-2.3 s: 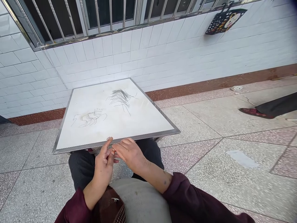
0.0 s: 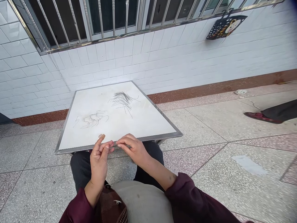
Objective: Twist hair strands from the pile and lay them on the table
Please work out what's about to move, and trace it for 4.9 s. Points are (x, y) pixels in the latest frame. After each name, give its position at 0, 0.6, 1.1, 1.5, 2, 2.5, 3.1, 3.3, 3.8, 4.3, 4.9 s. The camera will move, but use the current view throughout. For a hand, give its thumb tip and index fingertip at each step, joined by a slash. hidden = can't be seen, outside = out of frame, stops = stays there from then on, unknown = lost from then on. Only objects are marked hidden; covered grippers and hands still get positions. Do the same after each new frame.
thin hair strand: (115, 145) (112, 144) (109, 145) (109, 147) (110, 146) (109, 148) (104, 133) (105, 138) (109, 149) (109, 139) (110, 141)
left hand: (108, 145)/(104, 135) (107, 145)/(103, 136) (107, 146)/(102, 137) (109, 147)/(103, 138) (110, 148)/(107, 138) (106, 149)/(102, 137) (85, 148)/(75, 139) (99, 146)/(96, 137) (106, 146)/(103, 139) (98, 148)/(96, 143) (100, 148)/(87, 142)
right hand: (119, 143)/(116, 144) (116, 142)/(112, 142) (112, 143)/(108, 143) (112, 145)/(108, 146) (112, 143)/(110, 145) (112, 145)/(109, 143) (113, 145)/(114, 147) (111, 150)/(112, 151) (110, 156)/(110, 157) (121, 149)/(120, 151) (120, 152)/(119, 152)

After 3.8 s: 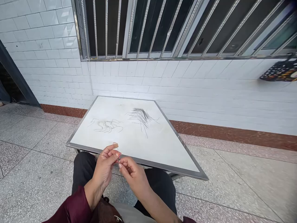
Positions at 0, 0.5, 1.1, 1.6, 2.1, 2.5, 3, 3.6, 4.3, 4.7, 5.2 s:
thin hair strand: (120, 157) (122, 147) (122, 149) (118, 151) (118, 153) (113, 151) (119, 148) (120, 146) (120, 151) (123, 161) (123, 165)
left hand: (119, 152)/(117, 145) (110, 151)/(107, 147) (111, 153)/(99, 142) (115, 156)/(110, 145) (115, 156)/(110, 146) (114, 153)/(109, 142) (117, 151)/(112, 140) (117, 150)/(112, 138) (118, 153)/(112, 141) (121, 160)/(118, 145) (122, 165)/(123, 147)
right hand: (120, 164)/(119, 165) (132, 162)/(130, 163) (129, 164)/(128, 164) (120, 169)/(119, 170) (119, 172)/(117, 172) (119, 174)/(117, 173) (118, 167)/(114, 172) (116, 168)/(112, 169) (118, 171)/(113, 173) (126, 160)/(122, 156) (127, 162)/(123, 165)

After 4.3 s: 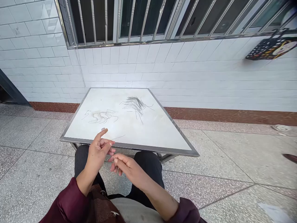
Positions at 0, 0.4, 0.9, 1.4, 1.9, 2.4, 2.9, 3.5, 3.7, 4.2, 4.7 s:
thin hair strand: (116, 138) (119, 148) (119, 151) (121, 153) (122, 152) (122, 151) (121, 151) (121, 153) stops
left hand: (114, 140)/(107, 130) (117, 147)/(113, 133) (119, 151)/(118, 134) (122, 152)/(116, 133) (125, 151)/(119, 136) (123, 150)/(120, 135) (123, 152)/(121, 136) (122, 152)/(122, 140) stops
right hand: (115, 158)/(110, 161) (123, 146)/(118, 143) (124, 148)/(120, 152) (125, 149)/(122, 151) (129, 148)/(124, 151) (128, 150)/(125, 155) (127, 151)/(124, 157) stops

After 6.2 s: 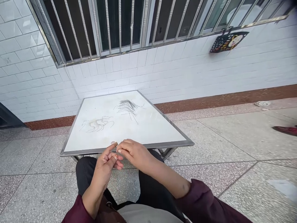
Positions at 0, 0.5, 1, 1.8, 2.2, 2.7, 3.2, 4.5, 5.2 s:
thin hair strand: (117, 153) (113, 146) (109, 149) (113, 144) (104, 151) (105, 141) stops
left hand: (119, 153)/(117, 143) (116, 145)/(112, 136) (110, 144)/(108, 136) (109, 145)/(111, 141) (103, 144)/(103, 141) (103, 147)/(104, 142) stops
right hand: (120, 148)/(118, 153) (115, 141)/(114, 145) (118, 140)/(113, 138) (118, 143)/(116, 142) (105, 167)/(106, 166) (108, 166)/(108, 165) (109, 166)/(106, 168) (110, 162)/(106, 162) (110, 163)/(106, 163)

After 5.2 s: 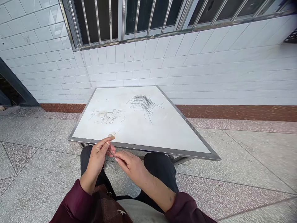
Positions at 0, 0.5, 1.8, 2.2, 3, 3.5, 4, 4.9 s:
thin hair strand: (115, 134) (115, 135) (114, 139) (114, 137) (117, 141) (118, 139) (119, 137) (118, 131)
left hand: (110, 141)/(115, 137) (111, 143)/(115, 139) (109, 143)/(113, 140) (109, 144)/(112, 140) (112, 147)/(115, 143) (113, 147)/(116, 143) (115, 146)/(118, 143) (116, 143)/(118, 138)
right hand: (117, 158)/(113, 157) (117, 158)/(115, 159) (117, 161)/(114, 163) (116, 162)/(117, 164) (119, 162)/(115, 164) (121, 157)/(119, 161) (126, 151)/(124, 155) (126, 139)/(125, 141)

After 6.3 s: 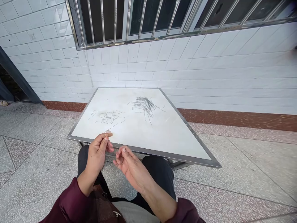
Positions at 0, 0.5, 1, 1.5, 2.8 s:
thin hair strand: (113, 126) (117, 126) (117, 132) (121, 147) (125, 153)
left hand: (108, 137)/(112, 134) (111, 137)/(114, 135) (113, 139)/(117, 138) (122, 149)/(124, 155) (127, 154)/(129, 163)
right hand: (123, 147)/(121, 154) (126, 146)/(126, 159) (128, 147)/(126, 161) (127, 145)/(123, 142) (128, 145)/(125, 151)

